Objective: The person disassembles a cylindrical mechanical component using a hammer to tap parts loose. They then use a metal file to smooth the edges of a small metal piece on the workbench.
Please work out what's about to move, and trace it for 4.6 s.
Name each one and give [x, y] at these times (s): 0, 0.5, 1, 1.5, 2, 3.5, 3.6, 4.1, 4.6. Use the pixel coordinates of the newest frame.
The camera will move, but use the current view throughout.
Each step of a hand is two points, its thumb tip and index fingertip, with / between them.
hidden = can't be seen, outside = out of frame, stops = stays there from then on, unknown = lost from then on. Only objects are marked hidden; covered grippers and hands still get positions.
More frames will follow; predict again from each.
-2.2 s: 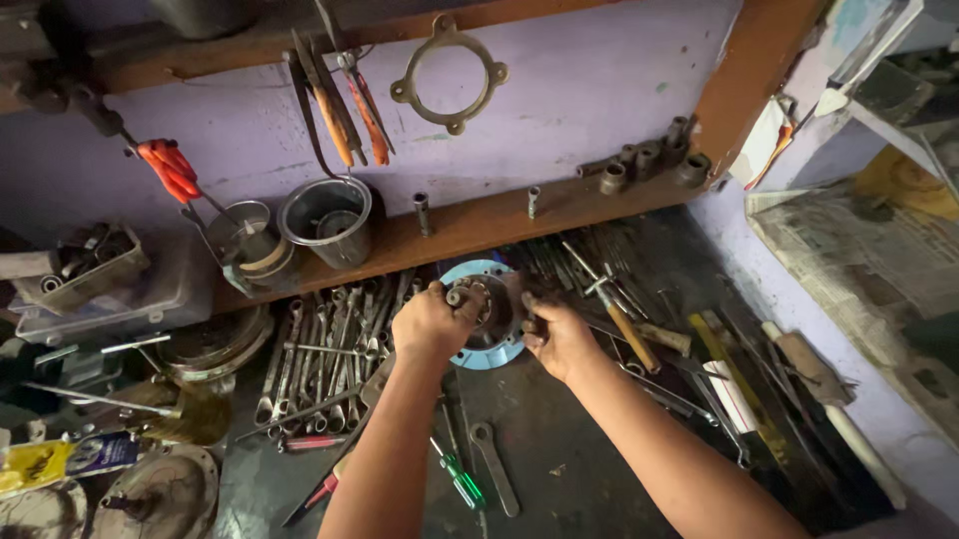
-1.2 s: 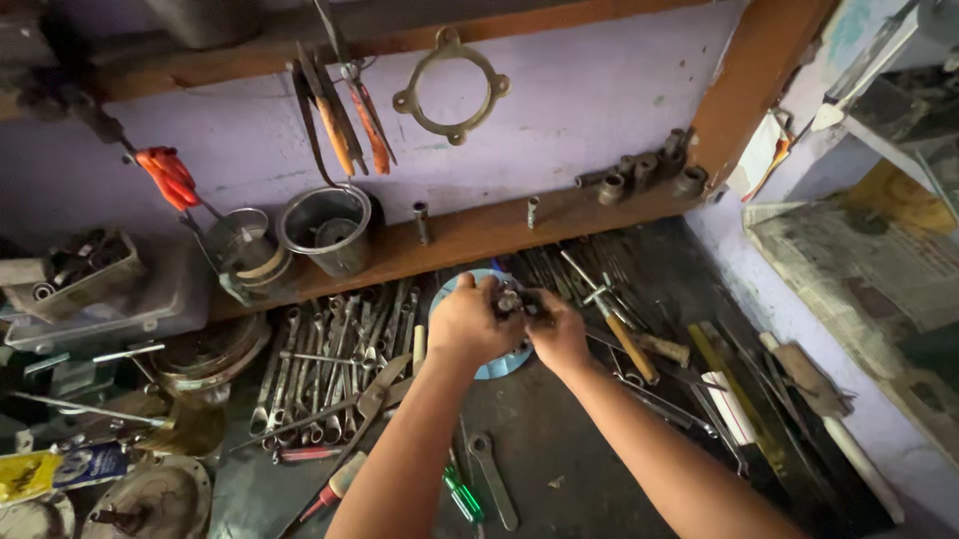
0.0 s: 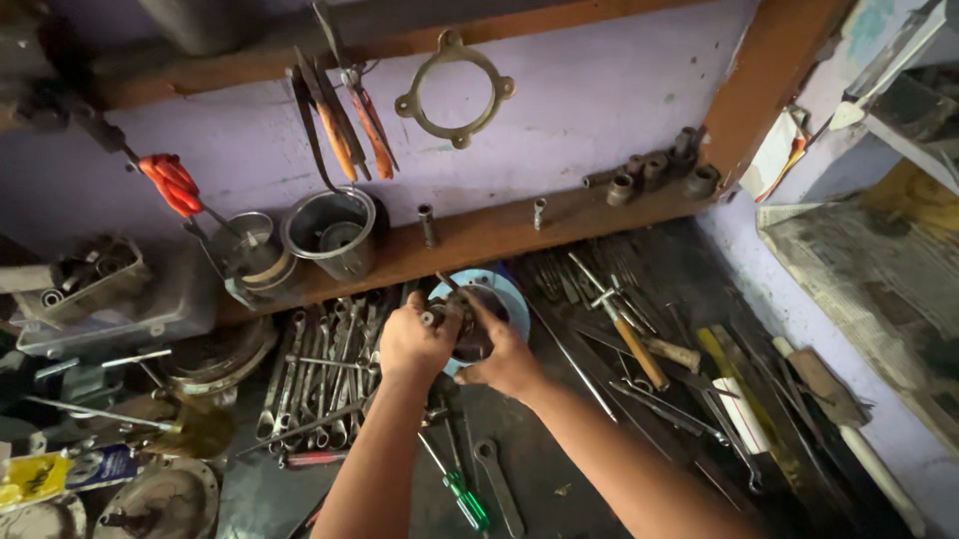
large rusty metal shears: [369, 404] [369, 404] [369, 404] [369, 404] [396, 391] [519, 433] [522, 432] [522, 438] [514, 436]
small brown sharpening stone: [457, 290] [475, 311] [480, 308] [481, 316] [551, 348] [549, 424] hidden hidden hidden
left hand: [456, 310]/[432, 316] [455, 300]/[420, 277] [453, 303]/[439, 303] [457, 303]/[433, 300] [416, 411]/[373, 378] [524, 444]/[505, 396] [528, 449]/[505, 397] [538, 464]/[507, 398] [528, 453]/[498, 394]
right hand: [462, 379]/[469, 295] [476, 385]/[484, 309] [460, 374]/[476, 293] [467, 353]/[476, 297] [566, 367]/[564, 352] [549, 423]/[546, 408] [560, 406]/[558, 396] [556, 418]/[549, 406] [558, 424]/[551, 410]

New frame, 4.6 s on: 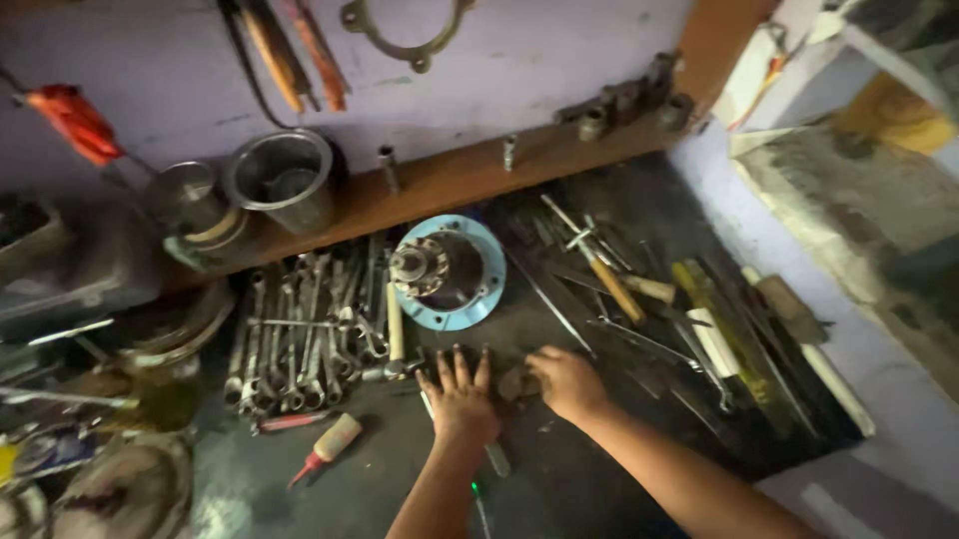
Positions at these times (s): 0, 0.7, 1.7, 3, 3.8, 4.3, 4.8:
large rusty metal shears: [505, 388] [510, 373] [489, 356] [487, 354] [487, 357] [487, 355] [488, 347]
small brown sharpening stone: hidden [530, 346] [520, 327] [524, 327] [502, 333] [526, 335] [528, 334]
left hand: [517, 401]/[482, 345] [514, 390]/[499, 362] [496, 395]/[471, 349] [493, 394]/[472, 349] stops
right hand: [544, 369]/[536, 356] [531, 352]/[529, 342] [523, 350]/[518, 341] [524, 346]/[524, 336] [518, 358]/[518, 342] [527, 347]/[525, 320] [514, 375]/[516, 336]

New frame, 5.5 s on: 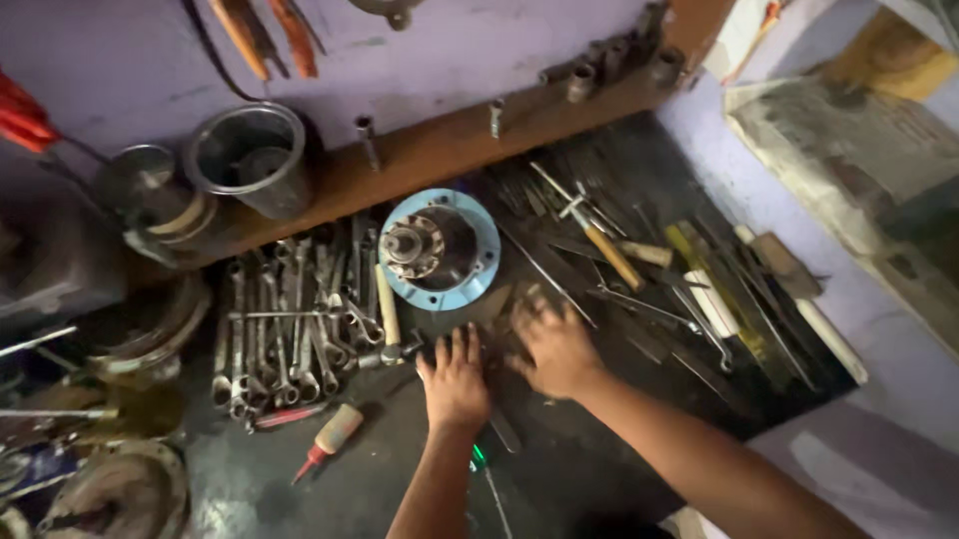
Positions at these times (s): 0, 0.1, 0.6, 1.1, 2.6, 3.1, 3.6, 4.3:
left hand: [483, 368]/[469, 325] [481, 376]/[471, 325] [481, 369]/[469, 323] [487, 375]/[471, 325] [482, 379]/[465, 328] [486, 372]/[469, 322] [495, 383]/[476, 328] [497, 370]/[472, 327]
right hand: [509, 369]/[517, 314] [502, 369]/[507, 313] [508, 362]/[516, 312] [504, 375]/[513, 313] [504, 367]/[512, 317] [503, 368]/[508, 314] [513, 361]/[515, 308] [520, 316]/[521, 309]

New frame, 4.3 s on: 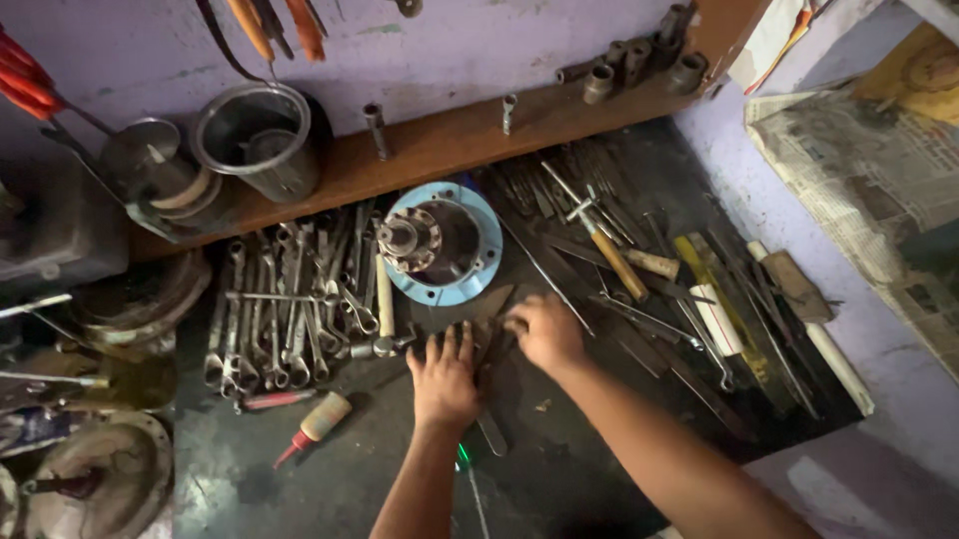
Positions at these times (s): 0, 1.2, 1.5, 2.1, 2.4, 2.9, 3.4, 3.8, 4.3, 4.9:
large rusty metal shears: [482, 326] [482, 327] [480, 325] [478, 321] [480, 326] [483, 332] [478, 328] [477, 326] [480, 331] [494, 349]
small brown sharpening stone: [509, 328] [523, 311] [506, 322] [500, 322] [509, 322] [529, 309] [530, 306] [499, 333] [559, 301] [594, 292]
left hand: [485, 368]/[463, 323] [483, 369]/[464, 324] [472, 376]/[464, 320] [483, 368]/[466, 322] [481, 376]/[465, 325] [484, 373]/[466, 326] [478, 369]/[462, 324] [477, 379]/[462, 324] [480, 372]/[464, 325] [477, 387]/[479, 370]
right hand: [513, 315]/[514, 308] [507, 317]/[512, 313] [509, 320]/[514, 313] [510, 318]/[514, 314] [510, 315]/[514, 311] [513, 311]/[518, 307] [526, 305]/[531, 301] [505, 348]/[498, 325] [568, 297]/[567, 288] [607, 288]/[603, 274]

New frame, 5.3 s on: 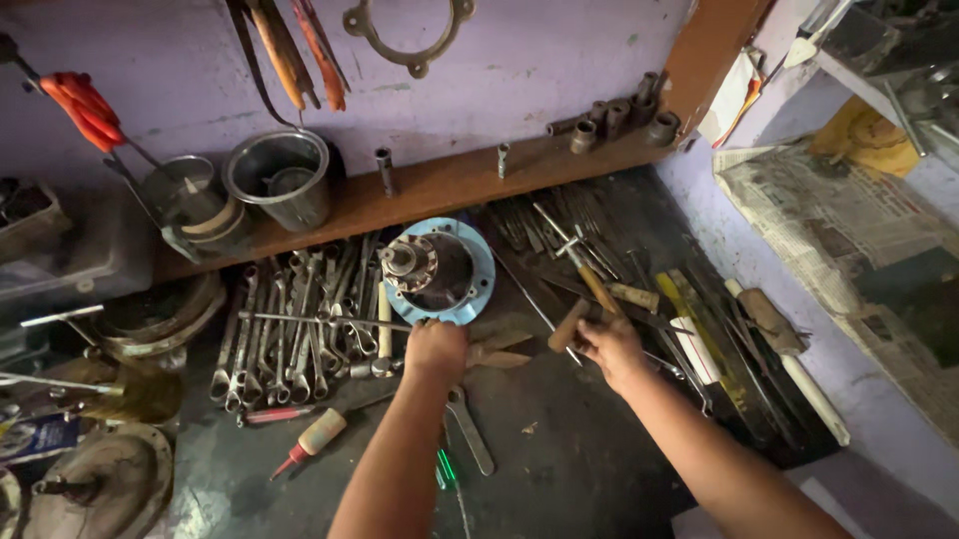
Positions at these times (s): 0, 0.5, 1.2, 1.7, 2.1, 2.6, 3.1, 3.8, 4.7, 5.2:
large rusty metal shears: [474, 352] [464, 345] [484, 342] [497, 353] [487, 347] [486, 354] [491, 349] stops
small brown sharpening stone: [568, 325] [514, 351] [530, 347] [541, 346] [531, 333] [516, 347] [518, 335] hidden hidden hidden
left hand: [461, 339]/[460, 334] [446, 388]/[450, 355] [484, 361]/[473, 347] [462, 391]/[466, 376] [463, 393]/[469, 363] [472, 381]/[475, 336] [475, 380]/[476, 334] [473, 383]/[477, 334] [484, 379]/[476, 335] [476, 382]/[481, 334]
right hand: [581, 323]/[580, 313] [516, 360]/[510, 350] [534, 356]/[529, 350] [544, 359]/[538, 348] [534, 341]/[531, 331] [516, 354]/[516, 345] [520, 346]/[519, 336] [523, 354]/[517, 337] [533, 348]/[536, 339] [533, 349]/[533, 337]

